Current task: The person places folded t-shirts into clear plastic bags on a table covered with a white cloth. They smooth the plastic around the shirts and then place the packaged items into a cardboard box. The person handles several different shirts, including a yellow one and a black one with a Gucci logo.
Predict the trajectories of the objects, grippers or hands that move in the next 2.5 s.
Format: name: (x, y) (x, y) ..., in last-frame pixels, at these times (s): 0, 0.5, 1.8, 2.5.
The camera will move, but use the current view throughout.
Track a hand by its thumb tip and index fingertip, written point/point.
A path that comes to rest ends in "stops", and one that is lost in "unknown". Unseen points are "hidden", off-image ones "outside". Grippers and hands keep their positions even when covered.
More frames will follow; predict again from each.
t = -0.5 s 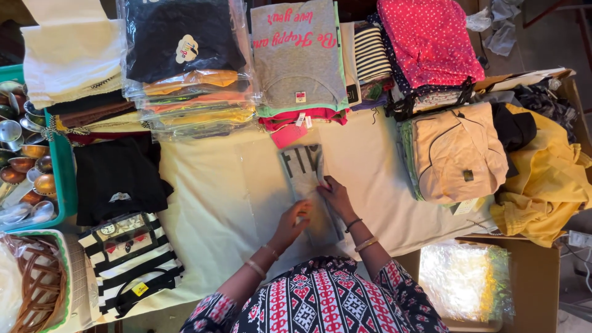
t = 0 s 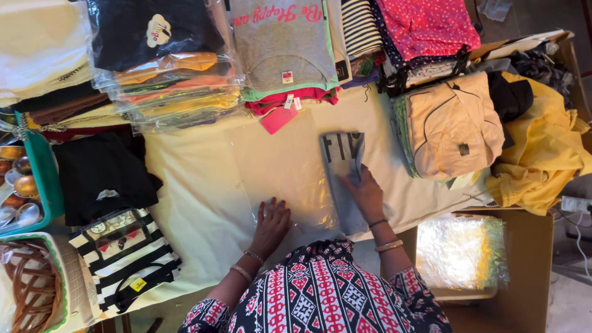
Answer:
folded gray t-shirt with black lettering: (345, 180) (356, 190) (300, 164) (291, 159)
left hand: (289, 223)/(287, 210) (303, 207)/(302, 196) (326, 232)/(334, 216) (302, 223)/(313, 205)
right hand: (346, 178)/(360, 166) (352, 209)/(367, 190) (302, 185)/(304, 156) (304, 178)/(295, 160)

